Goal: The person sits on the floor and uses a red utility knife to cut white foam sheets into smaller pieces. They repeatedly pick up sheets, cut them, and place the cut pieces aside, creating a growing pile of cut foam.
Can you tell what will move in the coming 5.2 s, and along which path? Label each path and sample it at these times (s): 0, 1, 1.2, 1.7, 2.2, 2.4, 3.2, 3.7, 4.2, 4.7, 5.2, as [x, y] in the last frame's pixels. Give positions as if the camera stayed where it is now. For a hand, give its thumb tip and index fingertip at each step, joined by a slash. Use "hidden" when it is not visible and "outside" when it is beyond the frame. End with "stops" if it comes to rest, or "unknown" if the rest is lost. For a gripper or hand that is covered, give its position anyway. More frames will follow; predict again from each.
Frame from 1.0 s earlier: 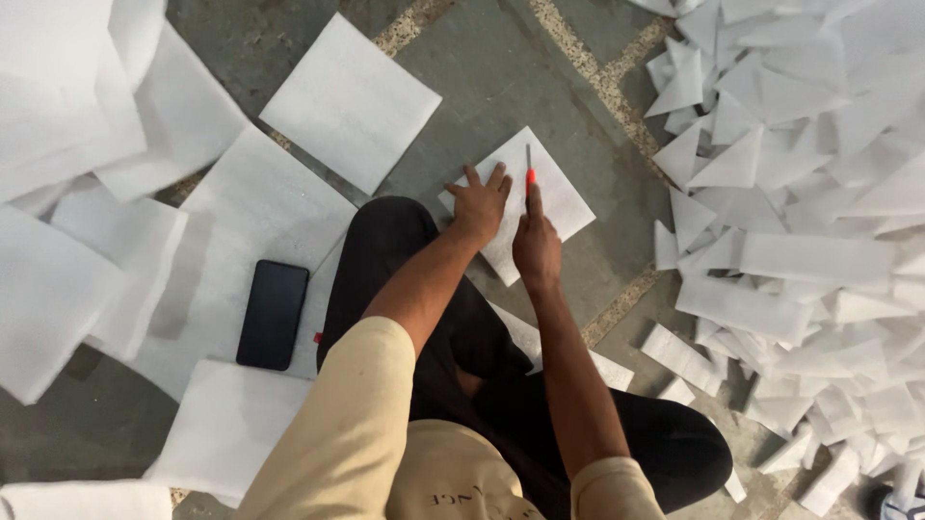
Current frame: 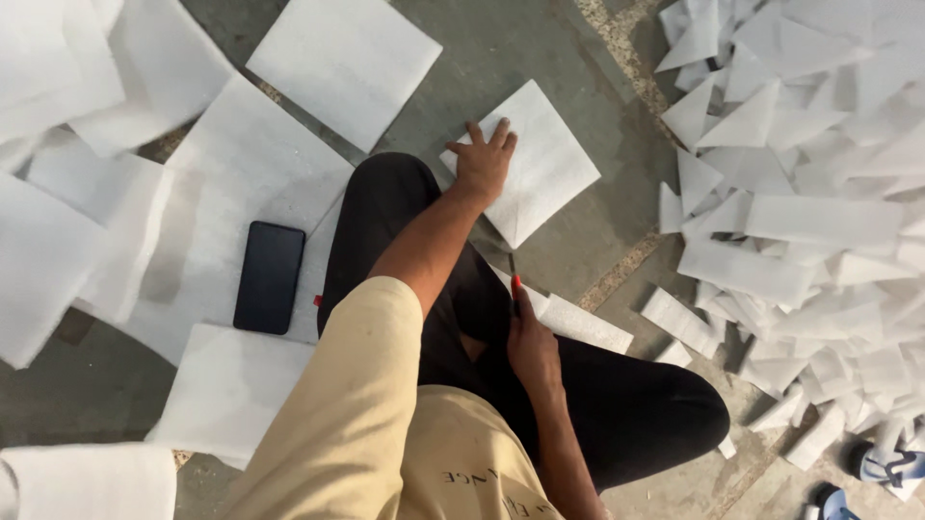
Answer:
red utility knife: [516, 286] [546, 104] [547, 113] [516, 296] [541, 170] [546, 142] [525, 286] [544, 178] [545, 152] [535, 277] [597, 244]
white foam square: [520, 163] [534, 165] [533, 164] [534, 172] [534, 170] [536, 170] [536, 166] [534, 171] [536, 170] [533, 173] [540, 216]
left hand: [497, 168]/[510, 130] [505, 207]/[515, 134] [506, 208]/[517, 135] [509, 214]/[514, 146] [498, 205]/[514, 147] [497, 197]/[514, 146] [507, 189]/[509, 174] [506, 192]/[524, 147] [508, 186]/[522, 146] [504, 190]/[525, 160] [513, 200]/[498, 149]
right hand: [517, 317]/[522, 280] [541, 136]/[551, 102] [545, 146]/[549, 119] [515, 327]/[525, 292] [534, 207]/[550, 174] [538, 178]/[552, 145] [520, 320]/[532, 287] [536, 216]/[554, 183] [537, 189]/[550, 155] [530, 312]/[551, 285] [575, 253]/[577, 252]

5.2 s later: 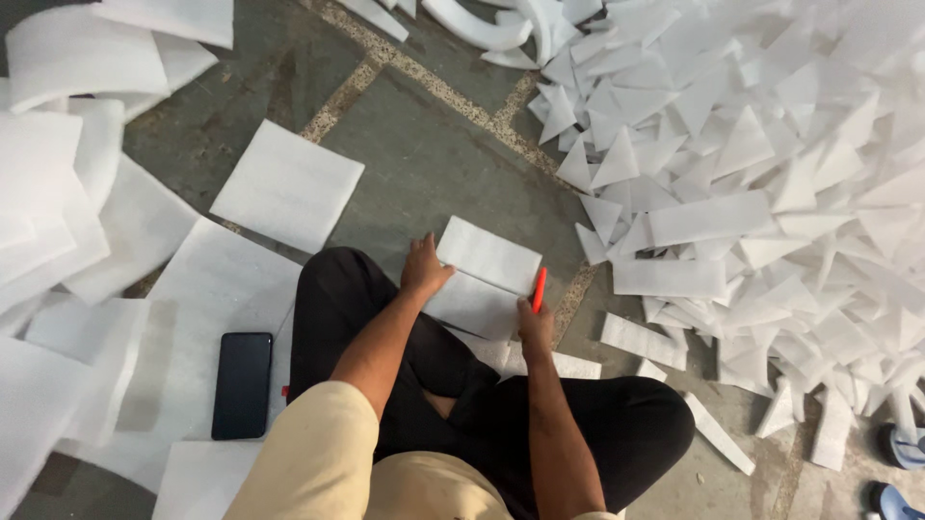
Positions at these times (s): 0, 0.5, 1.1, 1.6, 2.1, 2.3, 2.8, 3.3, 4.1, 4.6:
red utility knife: [539, 287] [534, 276] [503, 296] [491, 310] [574, 302] [540, 299] [509, 299] [569, 308] [552, 290] [516, 293]
white foam square: [483, 277] [504, 270] [462, 269] [465, 318] [452, 287] [497, 330] [473, 346] hidden hidden hidden
white foam square: [288, 186] [288, 186] [288, 186] [288, 186] [288, 186] [288, 186] [288, 186] [288, 186] [296, 183] [439, 223]
left hand: [454, 270]/[431, 233] [515, 270]/[498, 251] [455, 261]/[446, 241] [452, 338]/[458, 299] [434, 282]/[441, 267] [487, 343]/[486, 285] [472, 369]/[485, 293] [800, 171]/[899, 148] [330, 215]/[307, 189] [434, 256]/[440, 215]
right hand: [523, 301]/[527, 300] [519, 289]/[512, 284] [476, 315]/[488, 307] [472, 339]/[483, 301] [544, 305]/[551, 314] [525, 306]/[522, 316] [502, 302]/[496, 306] [555, 306]/[540, 306] [534, 296]/[530, 299] [506, 313]/[514, 296]

